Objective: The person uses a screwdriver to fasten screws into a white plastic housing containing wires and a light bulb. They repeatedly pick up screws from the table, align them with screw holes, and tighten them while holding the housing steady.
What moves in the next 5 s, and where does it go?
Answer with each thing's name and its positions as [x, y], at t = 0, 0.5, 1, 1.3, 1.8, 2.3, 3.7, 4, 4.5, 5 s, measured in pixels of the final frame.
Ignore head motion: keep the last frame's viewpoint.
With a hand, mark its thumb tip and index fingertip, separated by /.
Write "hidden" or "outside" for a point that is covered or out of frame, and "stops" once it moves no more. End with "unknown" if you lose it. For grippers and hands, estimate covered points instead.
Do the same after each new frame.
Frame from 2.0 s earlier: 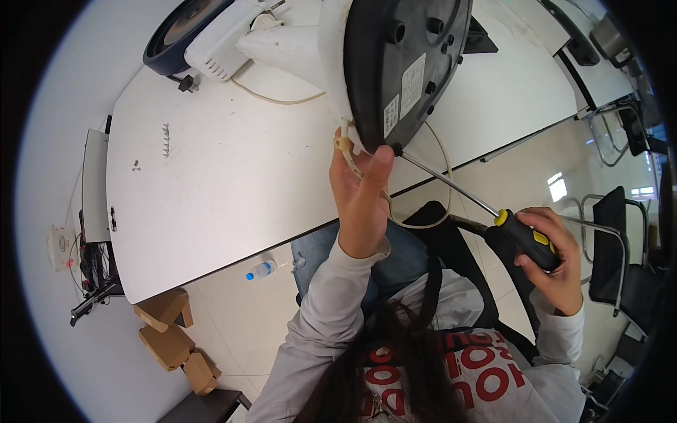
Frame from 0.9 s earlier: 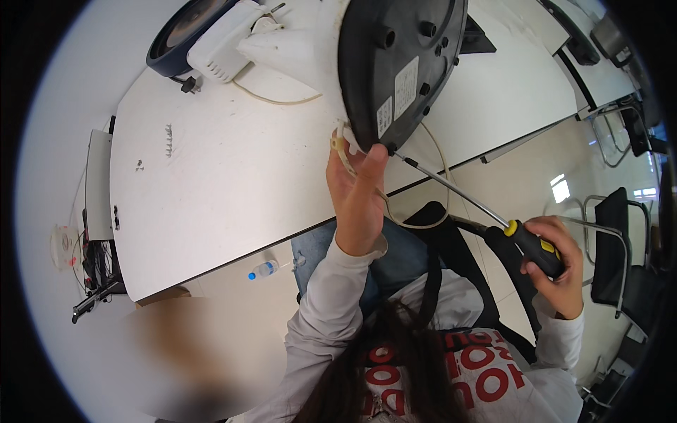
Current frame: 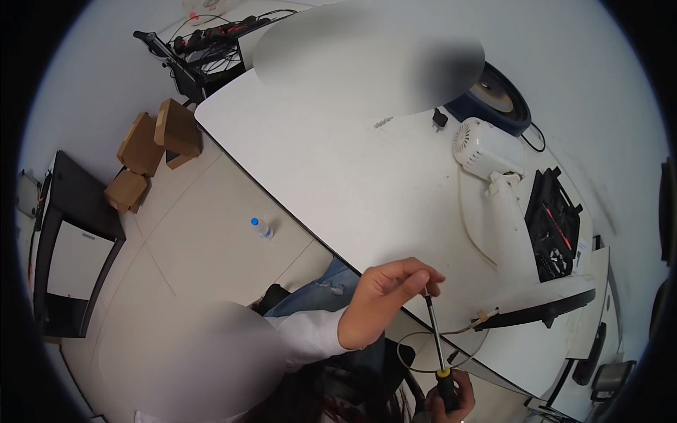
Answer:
black and yellow screwdriver: [443, 373] [431, 357] [406, 350] [403, 361] [407, 355] [500, 409] [542, 344] [543, 363] [532, 384] [523, 401]
white fan housing with wires: [515, 251] [515, 251] [515, 251] [515, 251] [515, 251] [515, 251] [494, 227] [492, 230] stops
black plastic base cover: [540, 311] [540, 311] [540, 311] [540, 311] [540, 311] [540, 311] [500, 304] [500, 317] [485, 373] [472, 392]
small silver screw: [426, 291] [410, 246] [362, 128] [370, 128] stops
left hand: [422, 277]/[439, 282] [397, 237]/[407, 239] [355, 130]/[352, 128] [362, 128]/[358, 126] [364, 131]/[360, 127] [357, 127]/[358, 114] [435, 320]/[435, 261] [424, 320]/[426, 268] [409, 350]/[426, 353] [396, 404]/[402, 405]
right hand: [432, 395]/[451, 371] [423, 380]/[440, 356] [407, 374]/[417, 349] [406, 380]/[415, 356] [409, 378]/[417, 354] [479, 421]/[487, 399] [525, 344]/[537, 329] [525, 360]/[541, 345] [515, 391]/[535, 375] [512, 405]/[513, 386]

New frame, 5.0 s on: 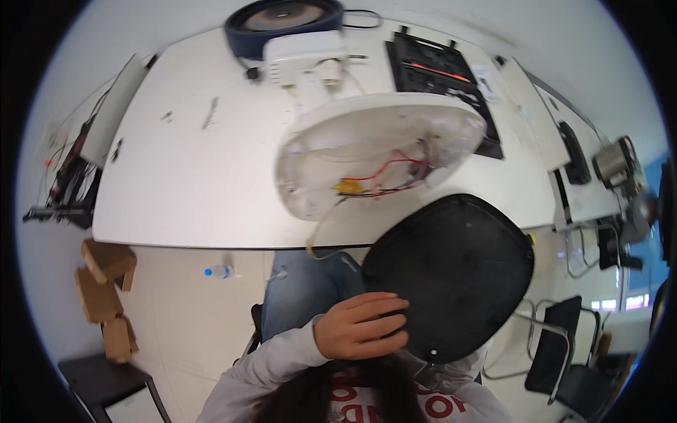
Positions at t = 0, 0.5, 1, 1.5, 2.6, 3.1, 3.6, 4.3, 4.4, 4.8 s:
black and yellow screwdriver: [531, 239] [536, 265] [518, 287] [549, 256] [366, 300] [364, 298] [352, 310] [347, 312] [341, 317] [331, 323]
white fan housing with wires: [344, 122] [344, 122] [344, 122] [344, 138] [337, 131] [337, 128] [337, 129] [344, 132] [345, 132] [348, 137]
black plastic base cover: [449, 277] [453, 278] [524, 213] [530, 196] stops
left hand: [395, 334]/[398, 332] [387, 321]/[393, 320] [293, 240]/[257, 209] [307, 202]/[309, 193] [299, 207]/[286, 167] [298, 211]/[290, 168] [295, 209]/[289, 170] [297, 208]/[291, 172] [297, 208]/[291, 171] [297, 213]/[296, 176]
right hand: [524, 250]/[509, 232] [519, 279]/[523, 270] [542, 267]/[540, 269] [538, 248]/[539, 246] [357, 329]/[353, 304] [355, 325]/[352, 302] [351, 342]/[335, 320] [372, 319]/[322, 320] [363, 329]/[316, 322] [342, 353]/[319, 322]

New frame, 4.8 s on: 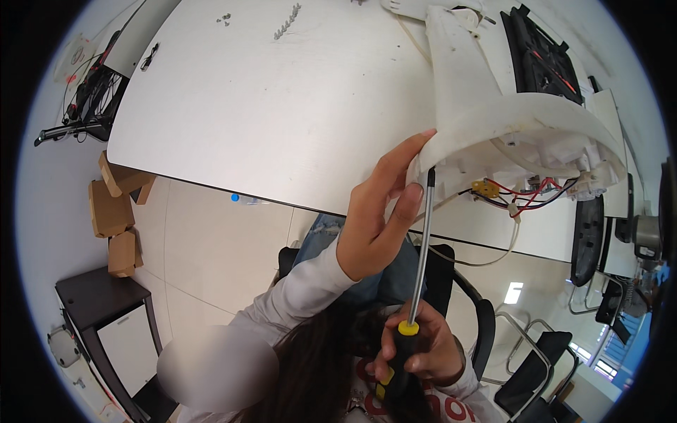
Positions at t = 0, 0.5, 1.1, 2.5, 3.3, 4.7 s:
black and yellow screwdriver: [408, 328] [404, 319] [410, 318] [417, 295] [413, 296] [412, 307]
left hand: [413, 189]/[419, 137] [420, 284]/[410, 274] [432, 279]/[427, 293] [418, 245]/[433, 253] [399, 271]/[419, 264] [409, 323]/[426, 282]
right hand: [412, 365]/[392, 322] [393, 360]/[397, 314] [415, 380]/[376, 344] [433, 361]/[384, 327] [422, 352]/[393, 335] [417, 368]/[377, 327]

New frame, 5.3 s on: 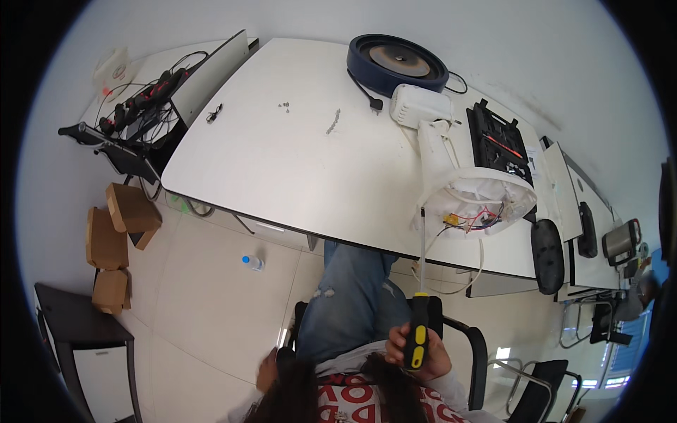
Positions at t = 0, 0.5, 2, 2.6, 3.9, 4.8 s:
black and yellow screwdriver: [421, 294] [429, 293] [436, 293] [427, 295] [413, 295] [416, 295]
left hand: [291, 361]/[272, 345] [305, 358]/[287, 342] [418, 203]/[415, 179] [412, 208]/[412, 189] [415, 243]/[428, 259] [415, 257]/[424, 274]
right hand: [438, 340]/[398, 329] [444, 336]/[413, 326] [458, 322]/[423, 308] [433, 331]/[417, 306] [424, 355]/[393, 316] [429, 351]/[393, 320]

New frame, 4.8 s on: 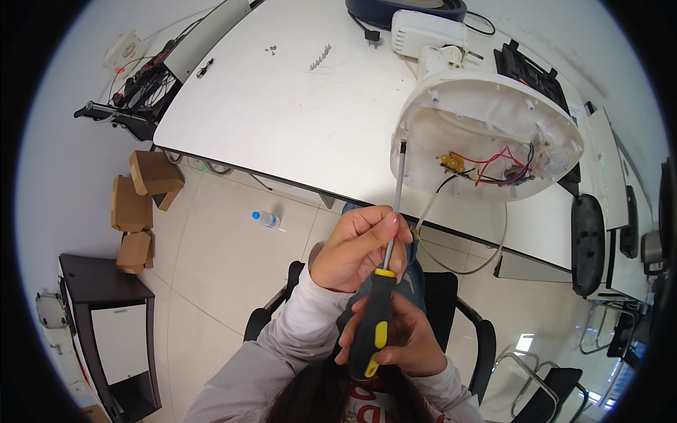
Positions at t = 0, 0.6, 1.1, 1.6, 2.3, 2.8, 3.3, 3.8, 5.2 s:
left hand: [389, 215]/[404, 243] [399, 218]/[398, 240] [390, 214]/[408, 241] [391, 224]/[396, 240] [390, 227]/[403, 246] [397, 231]/[387, 242] [396, 225]/[404, 244] [399, 216]/[404, 241] [381, 204]/[415, 224]
right hand: [382, 360]/[356, 301] [398, 353]/[353, 290] [398, 354]/[353, 296] [370, 352]/[372, 294] [384, 367]/[354, 313] [376, 360]/[350, 298] [383, 357]/[369, 288] [400, 358]/[358, 304] [392, 356]/[353, 305]

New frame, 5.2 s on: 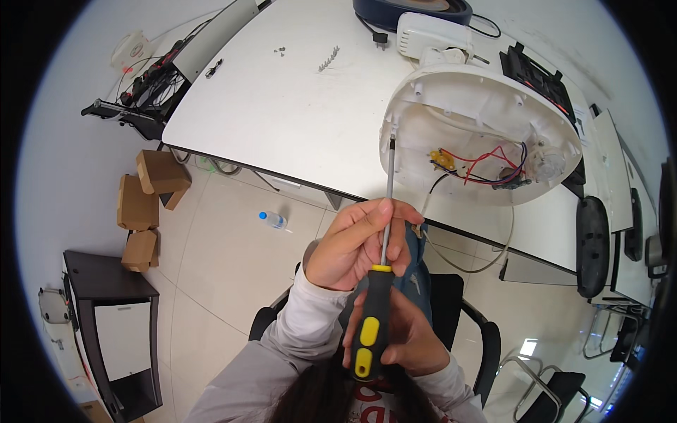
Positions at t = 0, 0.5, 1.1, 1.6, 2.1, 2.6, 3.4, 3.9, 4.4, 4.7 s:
black and yellow screwdriver: [381, 269] [383, 268] [385, 269] [383, 269] [382, 268] [385, 269] [384, 268] [385, 269] [385, 272] [377, 290]
small silver screw: [392, 136] [392, 136] [392, 136] [392, 136] [392, 136] [392, 136] [392, 136] [397, 138] [395, 142] [373, 164]
left hand: [380, 201]/[414, 221] [385, 201]/[392, 222] [392, 199]/[409, 222] [387, 196]/[419, 213] [389, 196]/[397, 209] [385, 193]/[409, 206] [388, 192]/[417, 196] [390, 195]/[418, 200] [390, 200]/[416, 202] [355, 174]/[375, 169]
right hand: [389, 352]/[353, 302] [406, 345]/[346, 304] [381, 335]/[350, 303] [379, 353]/[359, 278] [395, 341]/[352, 289] [365, 349]/[346, 295] [374, 341]/[363, 283] [371, 345]/[364, 285] [371, 346]/[365, 288] [373, 356]/[360, 305]

